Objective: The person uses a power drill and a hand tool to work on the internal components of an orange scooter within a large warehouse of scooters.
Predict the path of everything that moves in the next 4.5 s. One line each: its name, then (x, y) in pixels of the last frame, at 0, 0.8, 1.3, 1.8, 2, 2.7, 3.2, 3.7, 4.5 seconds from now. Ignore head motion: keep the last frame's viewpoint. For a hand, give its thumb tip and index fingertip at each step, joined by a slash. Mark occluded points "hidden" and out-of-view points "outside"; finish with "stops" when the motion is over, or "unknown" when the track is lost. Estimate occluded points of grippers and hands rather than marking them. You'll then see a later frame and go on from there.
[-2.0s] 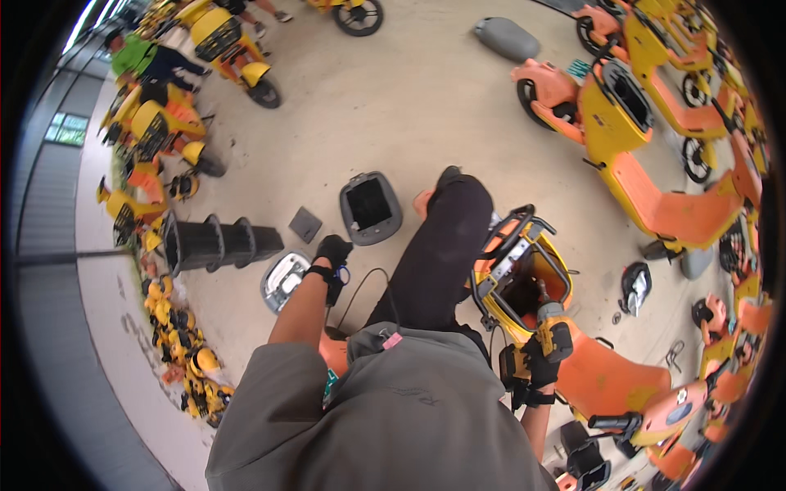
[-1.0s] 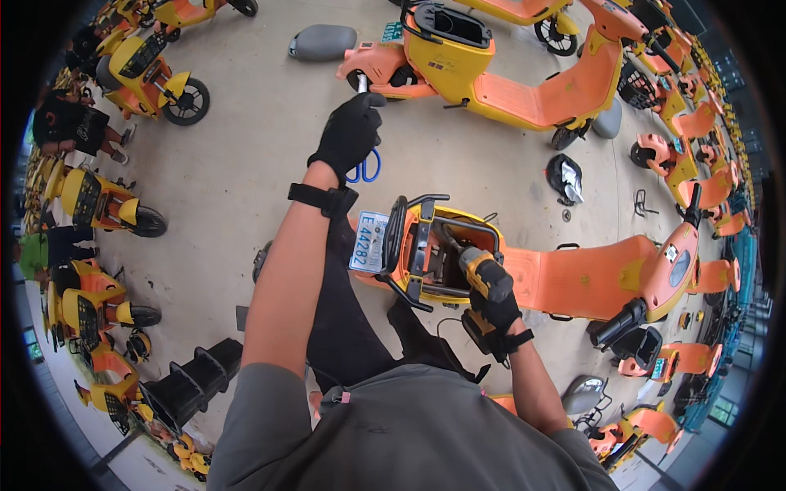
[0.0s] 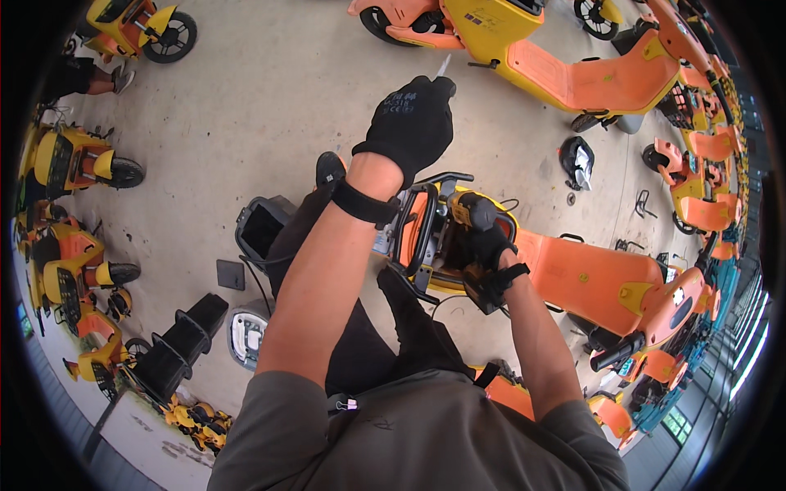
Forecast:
yellow and black power drill: (475, 216) (476, 216) (473, 206) (477, 204) (477, 205) (482, 211) (489, 225) (498, 266) (474, 358)
blue-handled scissors: (440, 74) (439, 70) (428, 66) (431, 66) (435, 64) (456, 74) (464, 83) (485, 139) hidden
left hand: (441, 103)/(445, 92) (432, 102)/(440, 93) (424, 100)/(429, 89) (425, 99)/(431, 90) (431, 99)/(436, 89) (449, 107)/(452, 98) (458, 117)/(457, 107) (470, 169)/(469, 157) (431, 189)/(430, 182)
right hand: (457, 251)/(460, 231) (477, 230)/(472, 211) (457, 229)/(457, 220) (463, 229)/(461, 220) (467, 229)/(464, 220) (471, 232)/(467, 221) (473, 243)/(472, 221) (481, 280)/(487, 256) (466, 351)/(470, 337)

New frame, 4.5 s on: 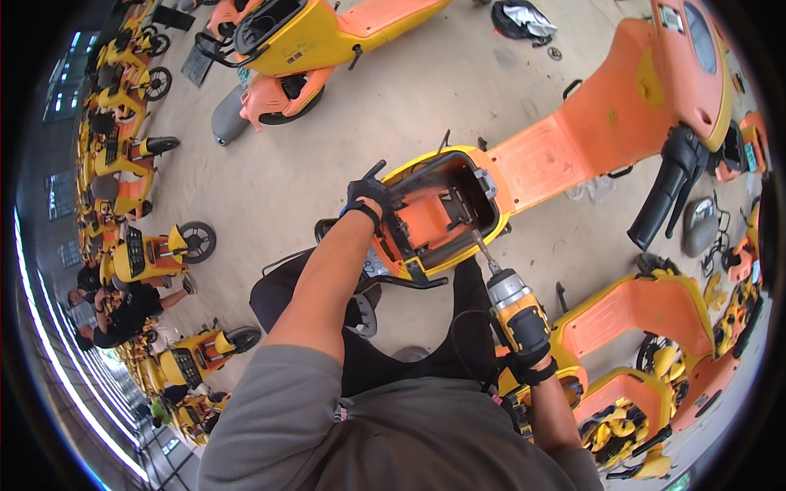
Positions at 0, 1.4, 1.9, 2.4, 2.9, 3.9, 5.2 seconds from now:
yellow and black power drill: (518, 314) (542, 239) (540, 213) (490, 213) (440, 261) (387, 284) (433, 329)
blue-handled scissors: hidden hidden (418, 366) hidden hidden hidden (331, 374)
left hand: (380, 198)/(383, 190) (323, 340)/(322, 345) (404, 358)/(402, 361) (443, 370)/(439, 371) (416, 378)/(411, 377) (389, 382)/(382, 377) (329, 369)/(323, 361)
right hand: (501, 312)/(497, 296) (528, 263)/(522, 234) (524, 244)/(512, 215) (479, 249)/(462, 226) (429, 277)/(417, 257) (390, 299)/(379, 287) (427, 347)/(436, 331)

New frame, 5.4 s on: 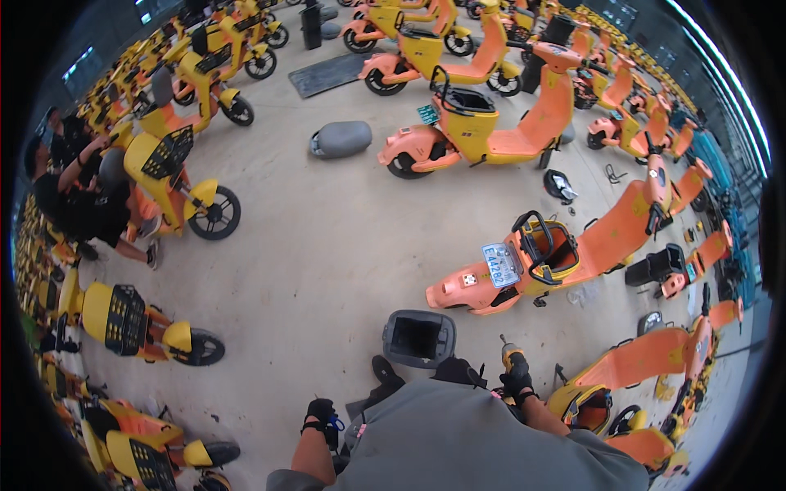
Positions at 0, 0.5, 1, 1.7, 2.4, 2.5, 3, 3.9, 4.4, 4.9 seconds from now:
yellow and black power drill: (512, 361) (504, 371) (501, 369) (498, 376) (497, 369) (498, 370) (500, 372) (499, 364) (498, 356) (503, 357)
blue-handled scissors: (335, 423) (338, 405) (338, 403) (339, 406) (342, 409) (343, 408) (346, 407) (348, 408) hidden hidden
left hand: (337, 411)/(333, 404) (339, 393)/(337, 386) (342, 398)/(335, 393) (342, 395)/(339, 391) (343, 401)/(340, 399) (342, 400)/(340, 398) (341, 394)/(341, 395) (344, 404)/(342, 401) unknown
right hand: (504, 375)/(510, 365) (491, 391)/(501, 379) (488, 385)/(496, 375) (485, 393)/(492, 389) (487, 380)/(492, 378) (487, 379)/(493, 376) (490, 371)/(493, 370) (487, 357)/(488, 358) (471, 329)/(472, 328) (475, 336)/(475, 333)

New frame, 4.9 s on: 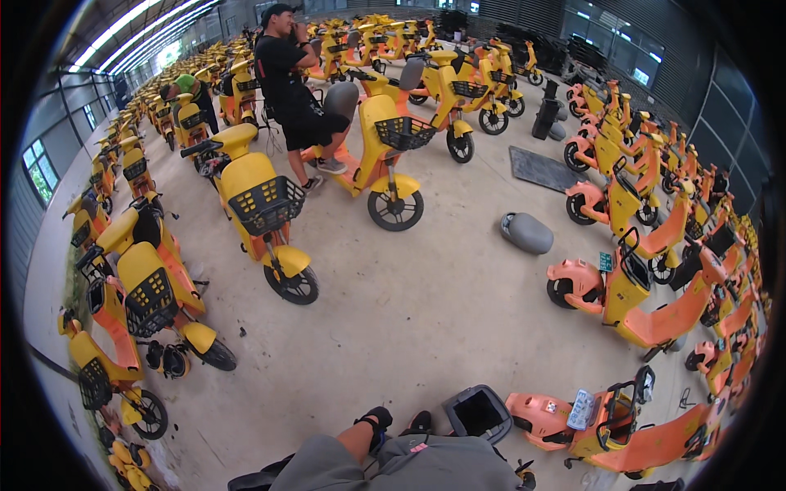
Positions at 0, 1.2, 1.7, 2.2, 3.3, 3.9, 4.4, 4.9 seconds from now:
right hand: (519, 448)/(520, 447) (508, 476)/(510, 472) (511, 471)/(514, 467) (507, 475)/(510, 472) (507, 476)/(508, 473) stops

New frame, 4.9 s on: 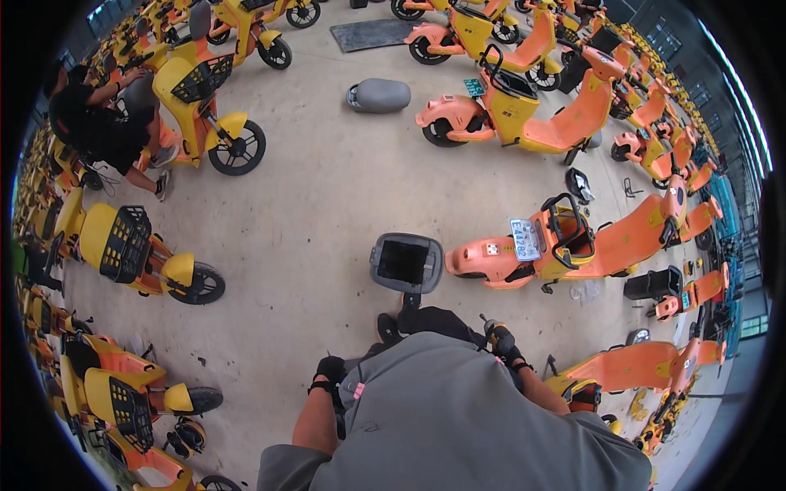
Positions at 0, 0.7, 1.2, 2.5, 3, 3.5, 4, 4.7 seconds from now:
yellow and black power drill: (496, 333) (496, 336) (496, 341) (500, 318) (495, 325) (496, 327) (496, 323) (475, 331)
blue-handled scissors: hidden hidden hidden (346, 339) (335, 333) (346, 305) (331, 301) (309, 253)
left hand: (345, 371)/(340, 368) (345, 370)/(341, 368) (347, 369)/(341, 366) (351, 329)/(346, 324) (341, 327)/(334, 322) (353, 295)/(349, 289) (337, 296)/(332, 291) (315, 246)/(312, 243)
right hand: (488, 338)/(487, 334) (487, 340)/(487, 336) (486, 345)/(486, 340) (490, 336)/(495, 328) (487, 334)/(490, 330) (486, 323)/(486, 321) (489, 317)/(489, 316) (466, 324)/(466, 326)

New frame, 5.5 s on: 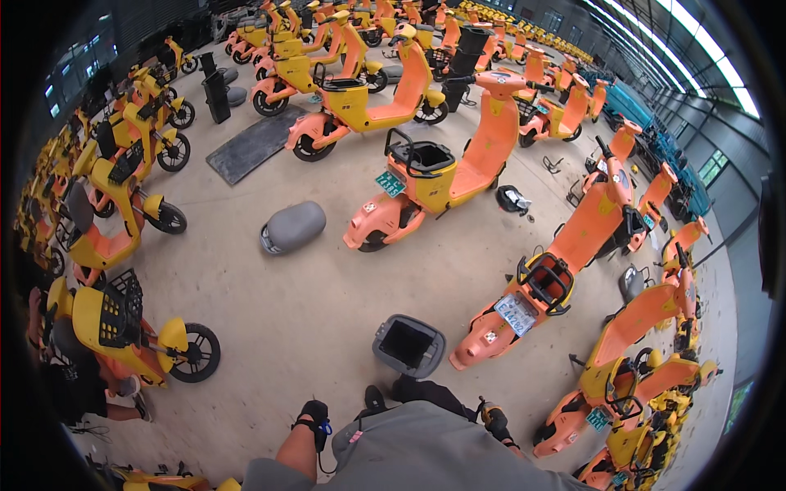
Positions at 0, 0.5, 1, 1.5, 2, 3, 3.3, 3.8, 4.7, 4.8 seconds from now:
yellow and black power drill: (489, 414) (488, 389) (487, 348) (488, 351) (490, 353) (464, 366) (457, 366) (474, 338) (508, 268) (512, 264)
blue-handled scissors: (325, 427) (325, 430) (338, 391) (336, 390) (334, 369) (309, 314) (312, 305) (318, 297) (381, 184) hidden
left hand: (326, 415)/(322, 416) (327, 421)/(321, 419) (339, 380)/(334, 375) (342, 382)/(333, 378) (339, 366)/(333, 363) (313, 306)/(310, 302) (316, 299)/(314, 295) (322, 290)/(320, 285) (382, 156)/(373, 170) (383, 149)/(369, 163)
right hand: (480, 411)/(480, 410) (476, 387)/(475, 385) (481, 366)/(480, 345) (477, 362)/(476, 343) (476, 361)/(477, 344) (447, 365)/(458, 356) (443, 362)/(453, 354) (461, 335)/(468, 327) (500, 274)/(502, 273) (502, 272)/(505, 271)

